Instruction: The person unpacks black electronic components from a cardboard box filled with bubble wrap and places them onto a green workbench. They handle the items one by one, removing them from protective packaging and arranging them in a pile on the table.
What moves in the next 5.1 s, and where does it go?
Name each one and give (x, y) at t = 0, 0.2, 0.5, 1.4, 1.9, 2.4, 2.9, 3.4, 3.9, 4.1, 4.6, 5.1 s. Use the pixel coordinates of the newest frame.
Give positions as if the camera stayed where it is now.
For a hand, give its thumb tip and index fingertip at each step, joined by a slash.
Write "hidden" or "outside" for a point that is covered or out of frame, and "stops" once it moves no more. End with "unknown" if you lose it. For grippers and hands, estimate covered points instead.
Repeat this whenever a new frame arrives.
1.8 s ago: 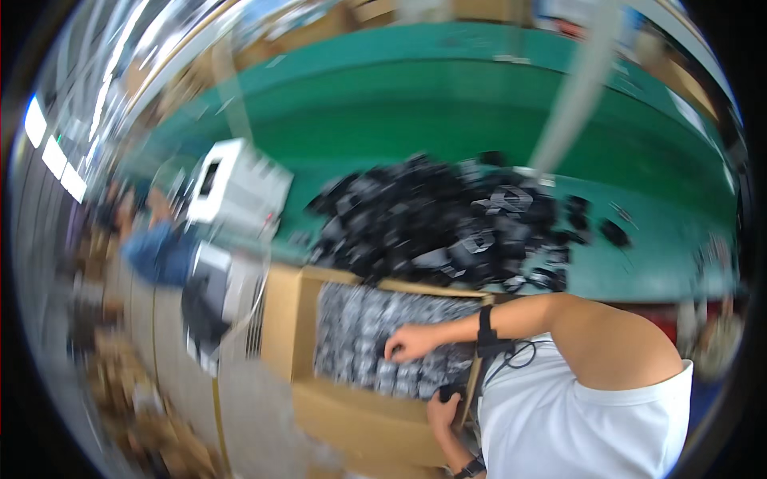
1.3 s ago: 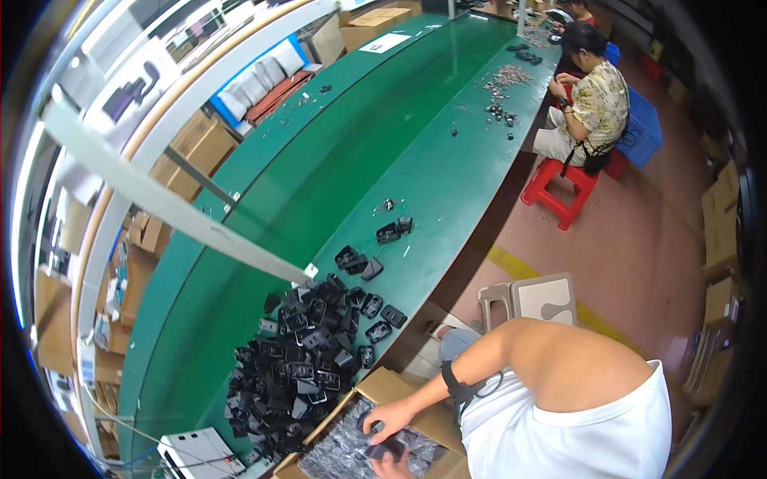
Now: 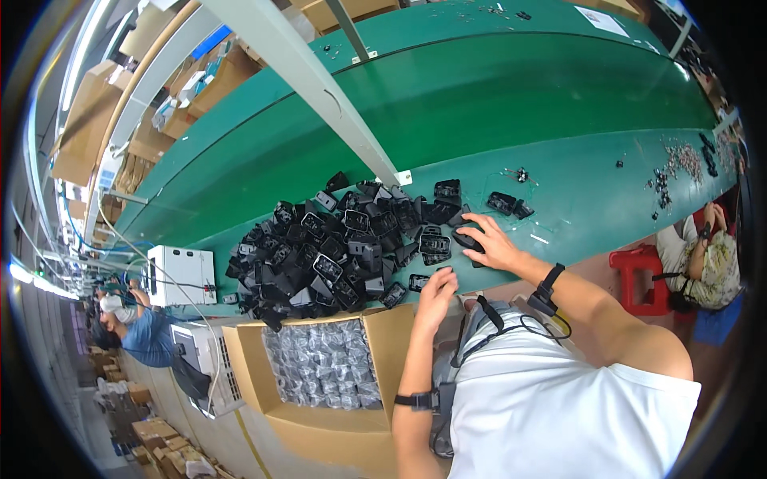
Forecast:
black plastic housing: (469, 241) (466, 242) (463, 270) hidden hidden hidden hidden hidden hidden hidden hidden hidden
black plastic housing: hidden hidden hidden (339, 180) (394, 217) (407, 251) hidden hidden hidden hidden hidden hidden
bunch of clear plastic bags: hidden hidden hidden hidden hidden hidden (361, 400) (363, 401) (372, 421) (378, 423) (389, 430) (388, 430)
black plastic housing: hidden hidden hidden hidden hidden hidden hidden hidden hidden (397, 375) (406, 392) (388, 399)
left hand: (451, 281)/(445, 269) (408, 335)/(406, 325) (377, 393)/(371, 392) (406, 387)/(409, 389) (408, 389)/(401, 401) (401, 391)/(403, 396) (364, 401)/(376, 407) (376, 407)/(371, 409) (366, 422)/(364, 426) (367, 417)/(367, 422) (367, 418)/(377, 424) (364, 420)/(377, 425)
right hand: (468, 254)/(461, 232) (471, 253)/(468, 231) (415, 300)/(411, 299) (357, 186)/(352, 183) (396, 227)/(392, 218) (403, 259)/(394, 251) (364, 402)/(356, 388) (355, 390)/(356, 388) (407, 384)/(409, 380) (373, 394)/(376, 391) (383, 377)/(379, 381) (369, 381)/(371, 380)

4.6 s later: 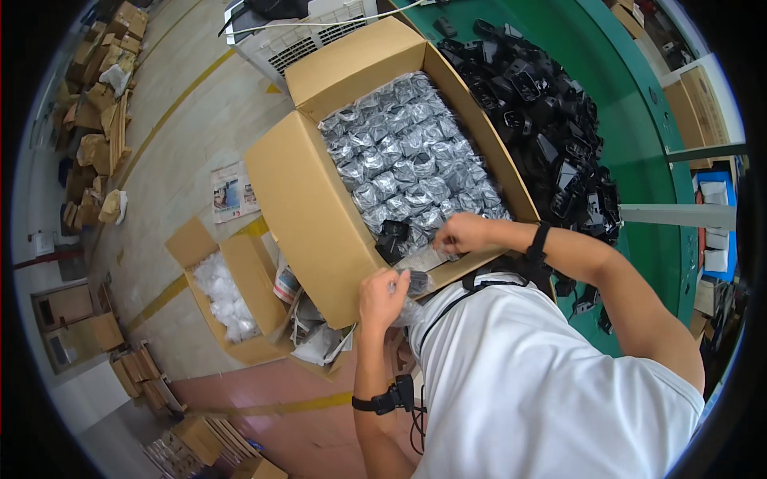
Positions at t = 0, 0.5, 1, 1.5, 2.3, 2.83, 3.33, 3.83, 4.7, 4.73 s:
bunch of clear plastic bags: (406, 307) (409, 307) (415, 297) (418, 281) (355, 151) (380, 185) (419, 260) (423, 281) stops
black plastic housing: (417, 279) (411, 268) (411, 251) (420, 252) (433, 254) (433, 254) hidden hidden hidden hidden
black plastic housing: hidden hidden (437, 193) (416, 194) (419, 234) (419, 234) hidden hidden hidden hidden
black plastic housing: hidden hidden hidden hidden hidden (473, 222) (441, 222) (434, 181) stops
left hand: (407, 272)/(398, 285) (407, 272)/(398, 286) (412, 257)/(411, 274) (401, 271)/(397, 267) (406, 205)/(372, 170) (386, 153)/(371, 143) (427, 219)/(418, 223) (431, 248)/(414, 248) (432, 252)/(426, 253) (429, 252)/(422, 255)
right hand: (445, 255)/(431, 249) (443, 246)/(442, 245) (447, 182)/(447, 180) (426, 211)/(434, 204) (475, 243)/(473, 233) (474, 214)/(476, 212) (461, 223)/(461, 220) (480, 227)/(483, 225) (457, 222)/(462, 235) (457, 220)/(464, 233)

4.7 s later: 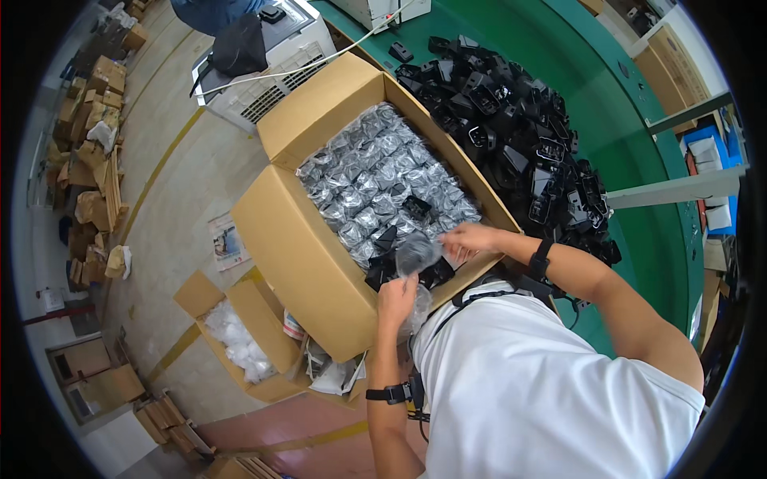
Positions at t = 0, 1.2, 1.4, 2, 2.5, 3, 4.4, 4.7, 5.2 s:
bunch of clear plastic bags: (417, 308) (413, 318) (417, 318) (419, 313) (433, 292) (417, 310) (418, 319) stops
black plastic housing: (415, 255) (397, 246) stops
black plastic housing: hidden hidden hidden (453, 237) (427, 247) (433, 232) stops
black plastic housing: hidden hidden hidden hidden hidden (456, 216) (415, 267) (422, 272) (429, 258)
left hand: (418, 278)/(414, 281) (404, 301)/(403, 288) (412, 300)/(412, 285) (431, 286)/(418, 277) (440, 287)/(433, 283) (411, 289)/(407, 281) (416, 282)/(409, 292) (420, 286)/(407, 293) (428, 301)/(420, 309)
right hand: (443, 242)/(452, 253) (445, 238)/(443, 222) (450, 256)/(455, 245) (453, 247)/(457, 238) (447, 275)/(452, 276) (455, 228)/(459, 228) (433, 259)/(440, 265) (435, 270)/(445, 272) (433, 215)/(444, 223)

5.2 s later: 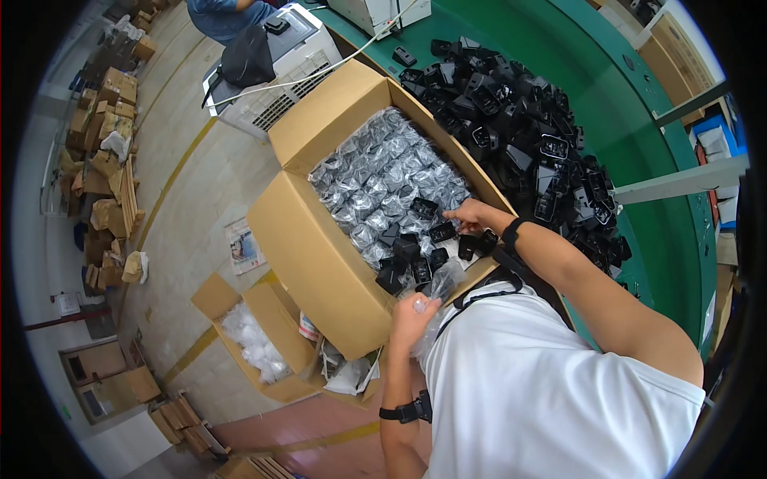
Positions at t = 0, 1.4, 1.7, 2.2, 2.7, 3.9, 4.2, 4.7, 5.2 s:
bunch of clear plastic bags: (428, 321) (430, 290) (421, 306) (424, 320) (429, 294) (402, 345) (404, 346) (396, 293) (425, 316)
black plastic housing: hidden hidden (437, 208) (439, 213) (435, 248) hidden hidden hidden hidden
left hand: (436, 301)/(428, 309) (439, 282)/(424, 280) (413, 303)/(409, 304) (421, 291)/(417, 290) (444, 283)/(425, 278) (387, 338)/(386, 338) (390, 335)/(382, 330) (427, 277)/(416, 276) (422, 288)/(415, 280)
right hand: (442, 216)/(453, 224) (439, 279)/(448, 285) (431, 227)/(442, 225) (440, 228)/(447, 223) (453, 255)/(456, 261) (447, 250)/(445, 245) (442, 260)/(444, 255) (435, 274)/(440, 256) (446, 253)/(451, 254)

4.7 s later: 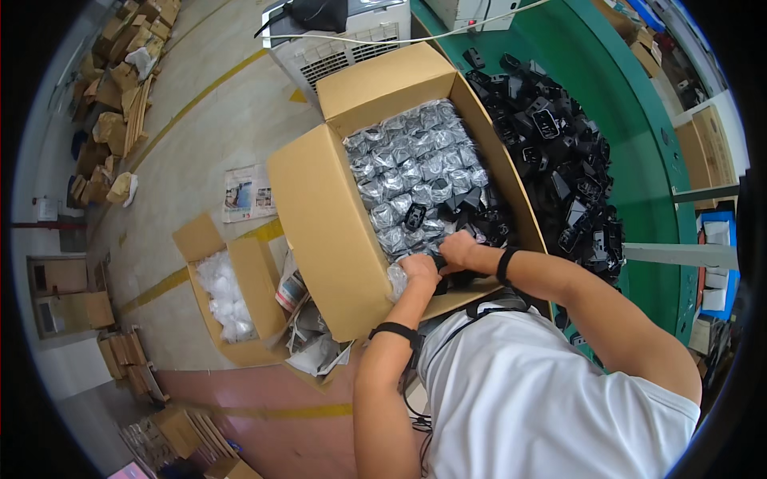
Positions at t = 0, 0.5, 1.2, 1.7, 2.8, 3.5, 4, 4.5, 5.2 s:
bunch of clear plastic bags: (399, 280) (428, 311) (421, 333) (428, 342) (403, 344) (418, 318) (427, 308) (433, 311) (431, 303)
black plastic housing: (437, 260) (445, 274) (437, 289) (441, 281) (424, 296) hidden hidden hidden hidden
black plastic housing: hidden hidden hidden hidden (413, 259) (438, 273) (449, 273) (447, 275) (462, 276)
left hand: (435, 274)/(424, 269) (434, 282)/(428, 272) (431, 306)/(437, 286) (445, 306)/(438, 300) (445, 317)/(444, 308) (402, 287)/(404, 283) (423, 282)/(422, 279) (428, 284)/(427, 285) (434, 283)/(440, 262)
right hand: (443, 273)/(452, 257) (462, 256)/(465, 258) (437, 255)/(444, 235) (451, 236)/(458, 236) (431, 262)/(430, 263) (454, 278)/(461, 270) (463, 268)/(469, 272) (466, 274)/(466, 279) (481, 271)/(485, 271)

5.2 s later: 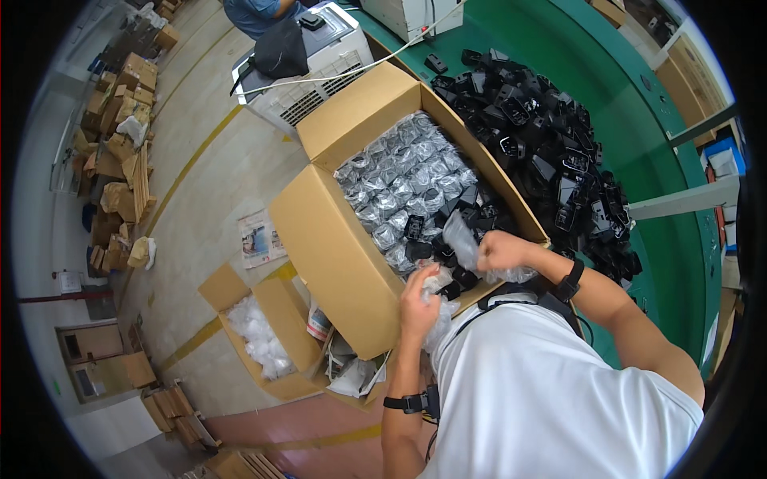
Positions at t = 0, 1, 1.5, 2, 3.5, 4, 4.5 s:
bunch of clear plastic bags: (439, 311) (426, 266) (439, 252) (409, 242) (406, 334) (419, 309) (434, 326)
black plastic housing: hidden hidden hidden hidden (436, 228) (428, 262) (439, 272)
left hand: (438, 292)/(439, 271) (400, 219)/(401, 224) (439, 251)/(427, 227) (397, 246)/(394, 227) (412, 315)/(417, 307) (428, 283)/(420, 279) (435, 305)/(429, 312)
right hand: (482, 269)/(488, 269) (409, 234)/(396, 235) (420, 240)/(411, 239) (405, 239)/(402, 233) (436, 235)/(436, 230) (444, 254)/(447, 252) (455, 263)/(456, 259)

